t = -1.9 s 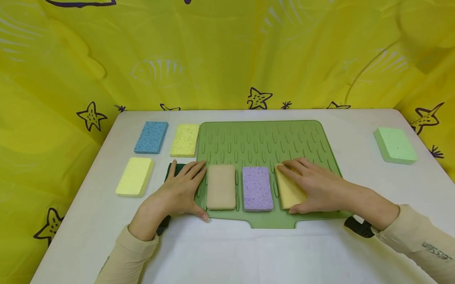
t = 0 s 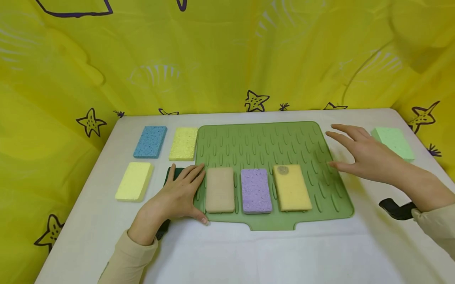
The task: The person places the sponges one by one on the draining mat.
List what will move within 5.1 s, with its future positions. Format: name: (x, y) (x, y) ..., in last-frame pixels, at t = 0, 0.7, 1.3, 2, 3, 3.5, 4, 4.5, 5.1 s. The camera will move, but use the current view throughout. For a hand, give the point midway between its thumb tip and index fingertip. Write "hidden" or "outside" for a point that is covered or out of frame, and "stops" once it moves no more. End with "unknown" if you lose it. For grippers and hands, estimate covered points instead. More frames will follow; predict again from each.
mint green sponge: (393, 144) (393, 144) (393, 144) (393, 144) (388, 145) (386, 145) (383, 145) (380, 145) (370, 144)
right hand: (334, 150) (359, 147) (373, 146) (383, 140) (383, 135) unknown

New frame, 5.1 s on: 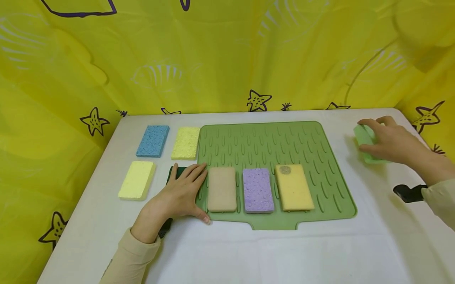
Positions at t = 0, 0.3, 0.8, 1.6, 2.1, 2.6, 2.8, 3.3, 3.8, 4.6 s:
mint green sponge: (373, 144) (368, 147) (359, 154) (342, 167) (334, 174) (331, 179) (330, 181) (329, 185) stops
right hand: (364, 135) (360, 138) (350, 144) (332, 157) (325, 164) (319, 170) (318, 171) (317, 176) (317, 177) (337, 151)

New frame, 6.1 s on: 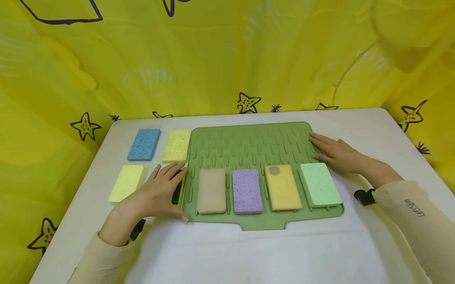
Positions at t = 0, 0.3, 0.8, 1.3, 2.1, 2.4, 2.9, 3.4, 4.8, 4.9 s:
dark green and yellow scouring sponge: (169, 185) (169, 186) (168, 186) (167, 182) (187, 161) (198, 156) (214, 149) (233, 144) (271, 139) (274, 139)
left hand: (191, 193) (184, 190) (180, 186) (181, 181) (200, 160) (209, 154) (225, 147) (246, 142) (288, 142) (291, 142)

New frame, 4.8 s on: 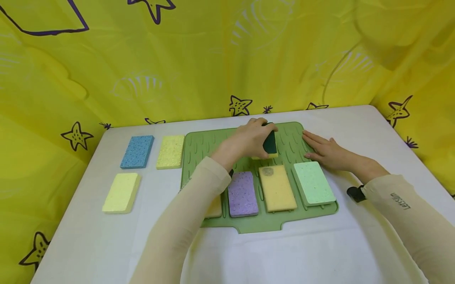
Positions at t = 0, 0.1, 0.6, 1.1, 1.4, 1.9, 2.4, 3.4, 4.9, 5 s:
dark green and yellow scouring sponge: (264, 140) (266, 140) (282, 138) (291, 138) (292, 140) (291, 143) (293, 139) (292, 142) stops
left hand: (280, 143) (282, 142) (296, 140) (303, 138) (304, 140) (302, 143) (302, 141) (302, 141) (229, 131) (223, 133)

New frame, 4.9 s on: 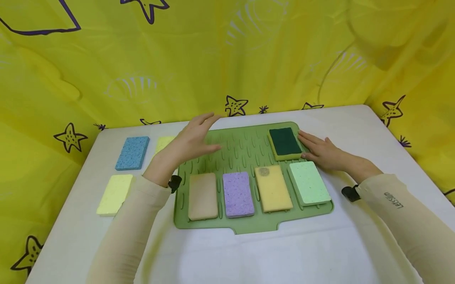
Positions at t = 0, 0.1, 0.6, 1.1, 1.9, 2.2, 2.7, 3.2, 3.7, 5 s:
speckled yellow sponge: (165, 148) (165, 148) (165, 148) (165, 148) (166, 153) (166, 153) (166, 154) (168, 150) (180, 146) (225, 143)
left hand: (224, 132) (219, 134) (195, 137) (180, 143) (180, 144) (180, 142) (179, 142) (180, 139) (191, 134) (238, 131)

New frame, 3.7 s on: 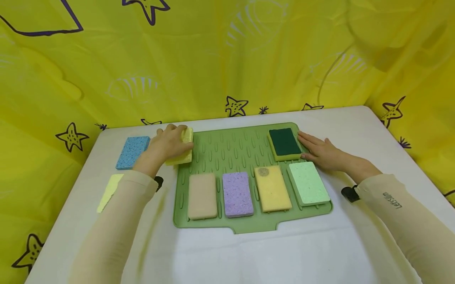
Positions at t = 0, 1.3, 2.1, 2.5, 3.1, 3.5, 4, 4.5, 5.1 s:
speckled yellow sponge: (180, 146) (225, 143) (246, 146) (250, 147) stops
left hand: (191, 134) (238, 132) (258, 135) (261, 136) (264, 140) (264, 143) (264, 141) (259, 136) (244, 130)

